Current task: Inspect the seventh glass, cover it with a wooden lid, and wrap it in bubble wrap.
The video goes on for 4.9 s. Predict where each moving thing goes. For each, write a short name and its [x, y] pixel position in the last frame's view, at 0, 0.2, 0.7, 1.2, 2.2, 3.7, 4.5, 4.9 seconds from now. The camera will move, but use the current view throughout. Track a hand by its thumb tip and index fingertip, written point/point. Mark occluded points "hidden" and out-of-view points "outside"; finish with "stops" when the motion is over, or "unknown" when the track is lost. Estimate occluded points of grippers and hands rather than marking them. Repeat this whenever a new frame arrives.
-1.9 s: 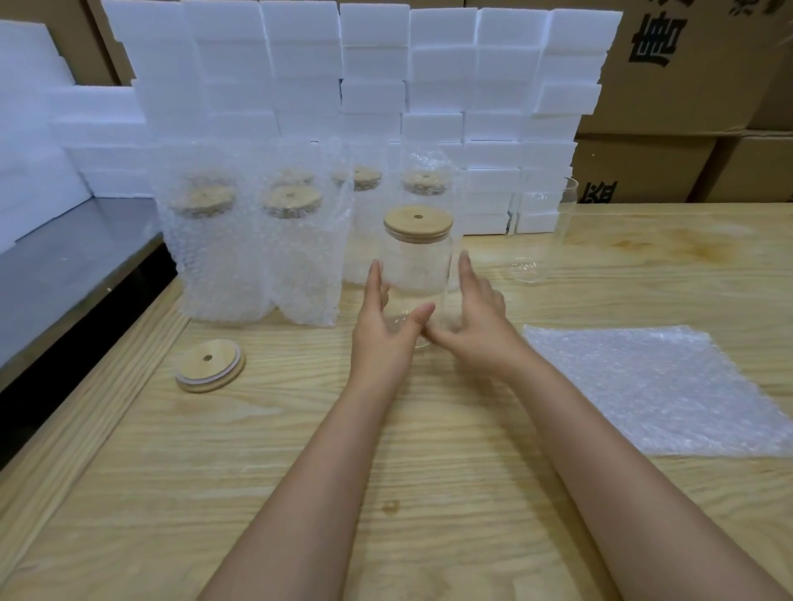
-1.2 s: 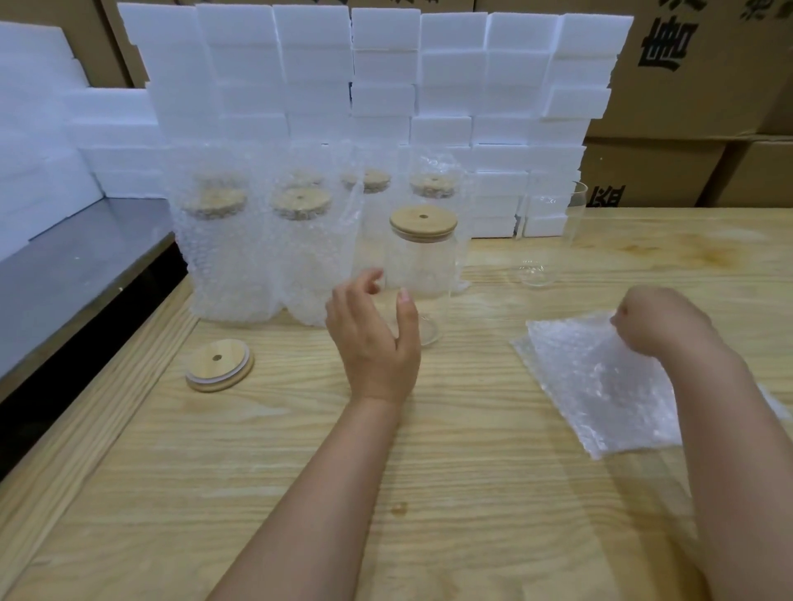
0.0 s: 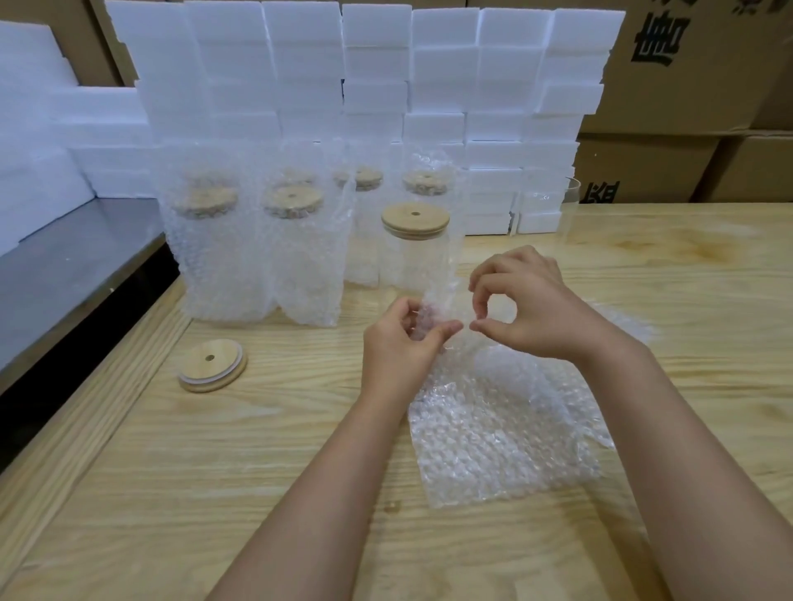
clear glass with wooden lid: [414, 270] [414, 270] [414, 270] [413, 263] [503, 236] [461, 264] [431, 300] [421, 308]
bubble wrap bag: [498, 406] [495, 400] [490, 422] [477, 423] [493, 413] [449, 325] [435, 321] [429, 310]
left hand: [461, 321]/[435, 317] [468, 325]/[427, 286] [446, 345]/[447, 320] [449, 350]/[447, 340] [444, 338]/[440, 324] [460, 348]/[434, 283] [441, 301]/[420, 256] [430, 308]/[412, 267]
right hand: [469, 325]/[480, 321] [470, 334]/[482, 335] [458, 364]/[470, 360] [389, 272]/[405, 216] [515, 206]/[554, 175] [446, 218]/[480, 179] [452, 218]/[431, 211] [502, 214]/[498, 182]

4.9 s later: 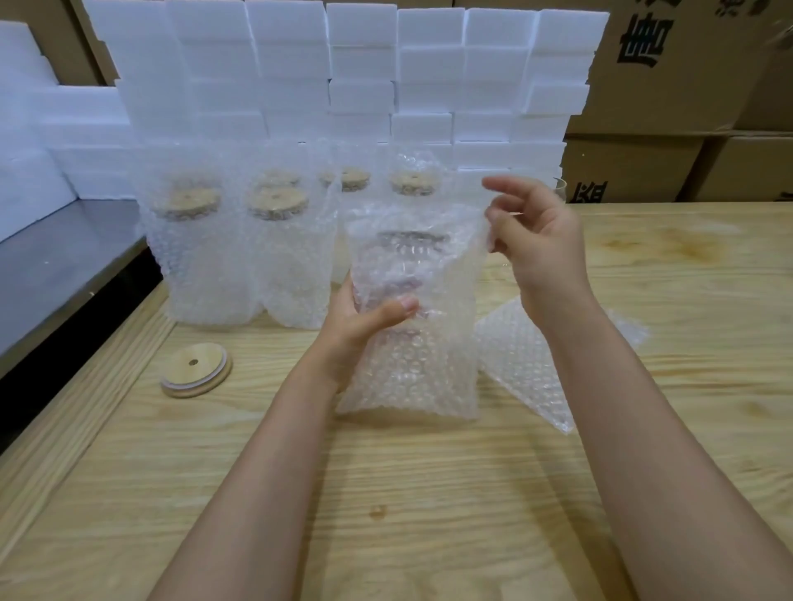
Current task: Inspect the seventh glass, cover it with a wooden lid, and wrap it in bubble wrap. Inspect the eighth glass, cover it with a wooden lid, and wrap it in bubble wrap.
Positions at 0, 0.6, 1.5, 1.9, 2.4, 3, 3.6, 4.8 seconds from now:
clear glass with wooden lid: [408, 310] [393, 289] [445, 264] [442, 272] [415, 285] [369, 252] [362, 245] [358, 250]
bubble wrap bag: [411, 312] [394, 273] [448, 248] [441, 254] [415, 270] [368, 240] [361, 235] [358, 239]
left hand: [415, 310]/[399, 269] [419, 288]/[381, 242] [400, 271]/[368, 228] [405, 296]/[414, 285] [358, 298]/[365, 284] [293, 304]/[303, 287] [296, 301]/[305, 286] [309, 298]/[319, 284]
right hand: [487, 215]/[482, 182] [432, 270]/[428, 271] [430, 280]/[438, 243] [441, 286]/[433, 255] [380, 315]/[436, 260] [328, 266]/[401, 242] [321, 259]/[394, 237] [501, 229]/[551, 221]

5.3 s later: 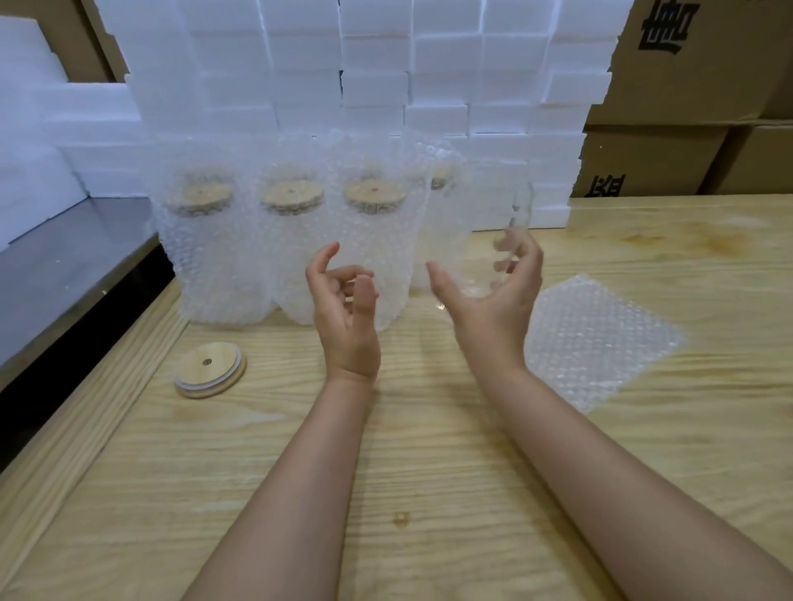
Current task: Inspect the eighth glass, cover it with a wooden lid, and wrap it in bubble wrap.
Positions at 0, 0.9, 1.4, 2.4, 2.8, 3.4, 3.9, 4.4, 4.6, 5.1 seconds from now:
clear glass without lid: [484, 232] [443, 284] [444, 292] [451, 303] [451, 301] [438, 291] [441, 294] [452, 302] [452, 302] [441, 290]
left hand: [369, 263]/[342, 245] [468, 326]/[413, 247] [458, 334]/[418, 259] [465, 339]/[420, 264] [459, 338]/[417, 262] [456, 324]/[409, 254] [462, 331]/[408, 257] [475, 330]/[426, 255] [473, 334]/[417, 261] [470, 325]/[405, 248]
right hand: [431, 266]/[496, 237] [403, 328]/[468, 264] [438, 326]/[477, 251] [473, 248]/[478, 269] [421, 265]/[475, 260] [433, 334]/[452, 257] [477, 271]/[464, 264] [429, 259]/[470, 258] [414, 283]/[470, 252] [454, 362]/[450, 229]

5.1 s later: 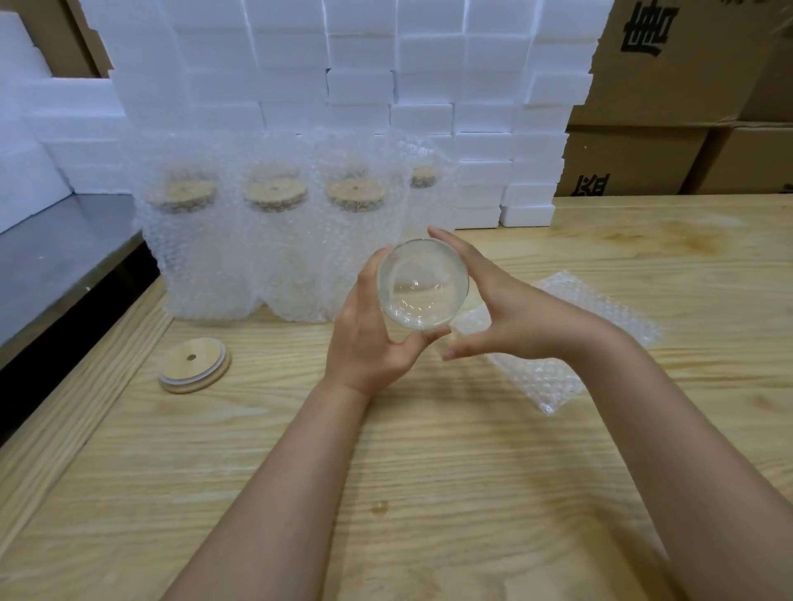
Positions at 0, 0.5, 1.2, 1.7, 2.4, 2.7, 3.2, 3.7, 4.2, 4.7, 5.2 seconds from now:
clear glass without lid: [423, 286] [443, 268] [439, 298] [439, 297] [452, 296] [454, 291] [447, 282] [448, 290] [445, 272] [440, 274] [452, 268]
left hand: [449, 320]/[387, 245] [466, 333]/[383, 232] [467, 330]/[420, 257] [426, 274]/[426, 259] [484, 320]/[439, 256] [477, 275]/[442, 246] [408, 249]/[427, 233] [401, 272]/[433, 274] [434, 283]/[418, 247] [446, 291]/[404, 239] [412, 266]/[413, 261]
right hand: [433, 355]/[429, 226] [431, 298]/[444, 242] [469, 264]/[417, 300] [466, 264]/[407, 294] [480, 258]/[407, 295] [468, 257]/[414, 268] [469, 254]/[409, 264] [485, 260]/[447, 267] [484, 262]/[463, 256] [448, 278]/[460, 263] [477, 264]/[460, 262]

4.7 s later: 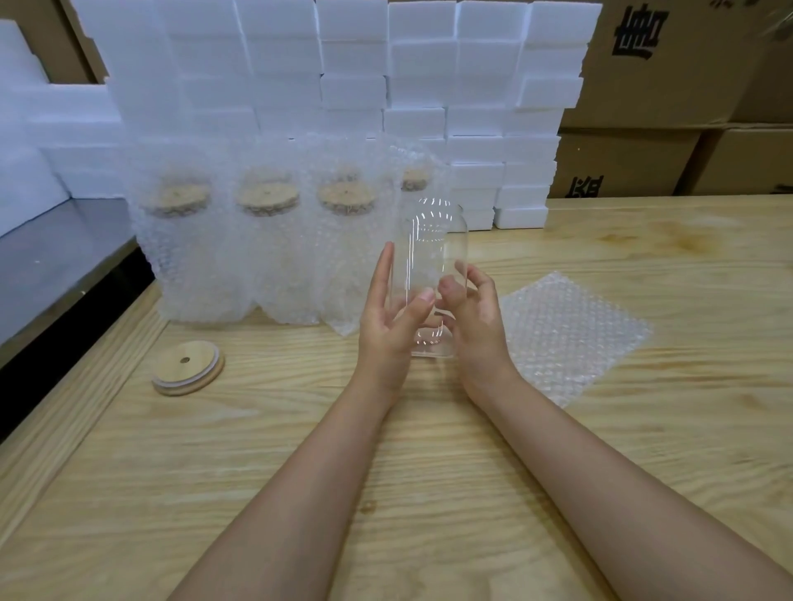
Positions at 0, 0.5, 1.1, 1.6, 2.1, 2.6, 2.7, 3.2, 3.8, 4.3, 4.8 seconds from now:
left hand: [435, 293]/[395, 242] [402, 269]/[404, 264] [413, 282]/[399, 251] [397, 278]/[397, 245] [411, 272]/[399, 251] [406, 277]/[385, 243] [399, 277]/[385, 244] [392, 275]/[385, 250] [413, 283]/[385, 249] [393, 274]/[401, 264] [401, 280]/[405, 264]
right hand: [436, 280]/[450, 265] [467, 266]/[451, 264] [488, 249]/[462, 260] [442, 273]/[440, 262] [464, 264]/[422, 274] [463, 269]/[453, 250] [430, 278]/[446, 254] [457, 270]/[439, 260] [448, 263]/[437, 252] [450, 261]/[434, 267] [453, 259]/[426, 263]

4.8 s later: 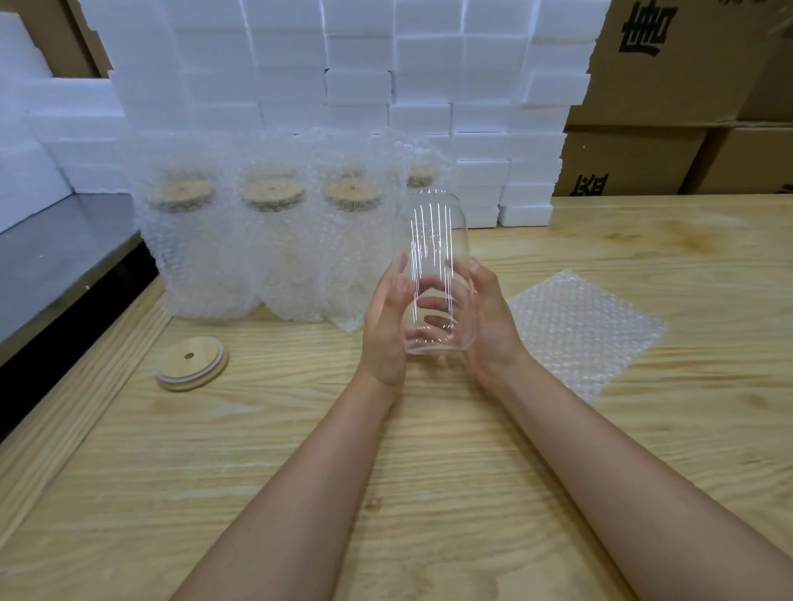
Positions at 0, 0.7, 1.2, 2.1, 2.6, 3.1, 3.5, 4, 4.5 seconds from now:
clear glass without lid: [435, 271] [446, 268] [439, 279] [453, 268] [450, 278] [444, 272] [447, 267] [455, 284] [462, 297]
left hand: [407, 277]/[410, 261] [412, 266]/[401, 253] [410, 275]/[425, 261] [408, 268]/[402, 255] [427, 282]/[423, 263] [448, 294]/[403, 252] [469, 314]/[414, 248] [470, 341]/[424, 262] [467, 341]/[436, 267]
right hand: [460, 256]/[431, 260] [461, 253]/[454, 255] [469, 258]/[440, 257] [457, 245]/[450, 253] [477, 250]/[450, 255] [441, 264]/[446, 244] [444, 268]/[452, 234] [497, 260]/[451, 249] [489, 269]/[450, 258]

